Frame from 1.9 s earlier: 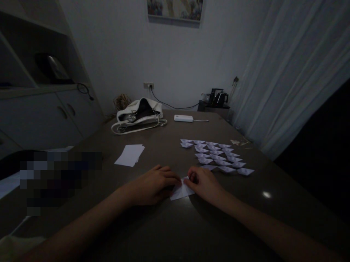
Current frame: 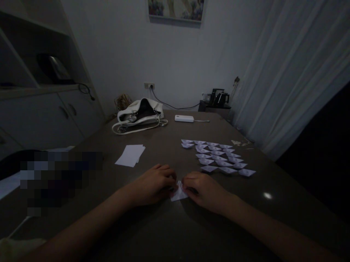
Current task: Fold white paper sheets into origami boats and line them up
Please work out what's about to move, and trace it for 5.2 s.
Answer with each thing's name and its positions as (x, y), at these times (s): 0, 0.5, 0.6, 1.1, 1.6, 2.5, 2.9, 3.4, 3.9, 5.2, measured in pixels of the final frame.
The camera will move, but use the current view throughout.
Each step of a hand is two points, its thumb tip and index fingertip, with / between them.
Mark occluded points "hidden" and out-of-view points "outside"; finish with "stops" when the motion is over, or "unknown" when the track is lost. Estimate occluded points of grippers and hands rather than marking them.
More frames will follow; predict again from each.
left hand: (171, 192)/(177, 192) (172, 193)/(180, 193) (172, 193)/(179, 194) (172, 193)/(179, 193) (172, 192)/(178, 193) (169, 192)/(182, 191) (171, 191)/(181, 192) (173, 191)/(184, 192) (173, 191)/(184, 192) (178, 202)/(185, 192)
right hand: (186, 188)/(183, 192) (187, 191)/(183, 194) (188, 191)/(183, 195) (187, 190)/(184, 194) (186, 189)/(185, 195) (191, 192)/(184, 186) (193, 194)/(185, 189) (197, 200)/(188, 192) (194, 197)/(189, 194) (197, 198)/(202, 195)

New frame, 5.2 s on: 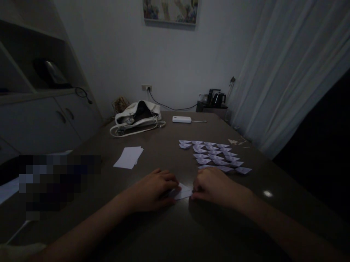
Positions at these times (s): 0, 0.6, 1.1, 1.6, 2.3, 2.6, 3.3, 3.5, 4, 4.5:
left hand: (175, 201)/(181, 192) (175, 200)/(181, 192) (174, 199)/(181, 191) (175, 197)/(181, 192) (176, 202)/(181, 192) (175, 194)/(181, 193) (174, 198)/(180, 194) (174, 200)/(181, 193) (175, 193)/(181, 192) (174, 189)/(180, 190)
right hand: (194, 197)/(199, 194) (187, 199)/(185, 192) (187, 198)/(184, 193) (187, 195)/(184, 193) (188, 195)/(185, 193) (187, 198)/(185, 193) (191, 199)/(185, 195) (190, 193)/(186, 195) (189, 193)/(188, 193) (183, 189)/(183, 190)

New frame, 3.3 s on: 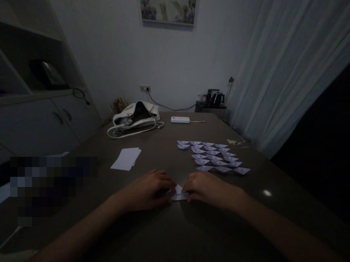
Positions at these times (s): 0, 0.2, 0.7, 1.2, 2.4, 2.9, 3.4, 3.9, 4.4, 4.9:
left hand: (171, 200)/(178, 195) (171, 202)/(178, 195) (172, 195)/(179, 194) (171, 191)/(178, 192) (175, 191)/(175, 191) (173, 192)/(178, 196) (171, 193)/(177, 198) (168, 193)/(173, 197) (167, 194)/(170, 197) (156, 199)/(160, 201)
right hand: (188, 200)/(182, 197) (188, 195)/(183, 196) (186, 195)/(186, 195) (181, 191)/(181, 192) (182, 189)/(179, 189) (192, 190)/(183, 196) (199, 188)/(189, 195) (192, 189)/(184, 192) (190, 192)/(176, 193) (191, 191)/(177, 194)

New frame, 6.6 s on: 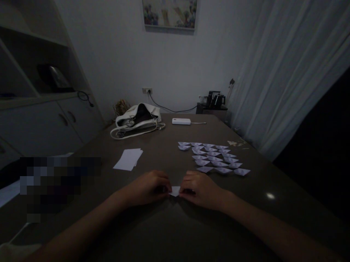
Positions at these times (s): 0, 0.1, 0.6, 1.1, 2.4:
white paper sheet being folded: (174, 191) (174, 190) (175, 187) (175, 186) (177, 180)
left hand: (166, 195)/(170, 195) (167, 195)/(170, 195) (170, 187)/(171, 187) (170, 187)/(170, 188) (173, 181)/(174, 183)
right hand: (182, 195)/(182, 195) (181, 195)/(181, 194) (179, 191)/(181, 187) (180, 188)/(181, 185) (180, 176)/(179, 178)

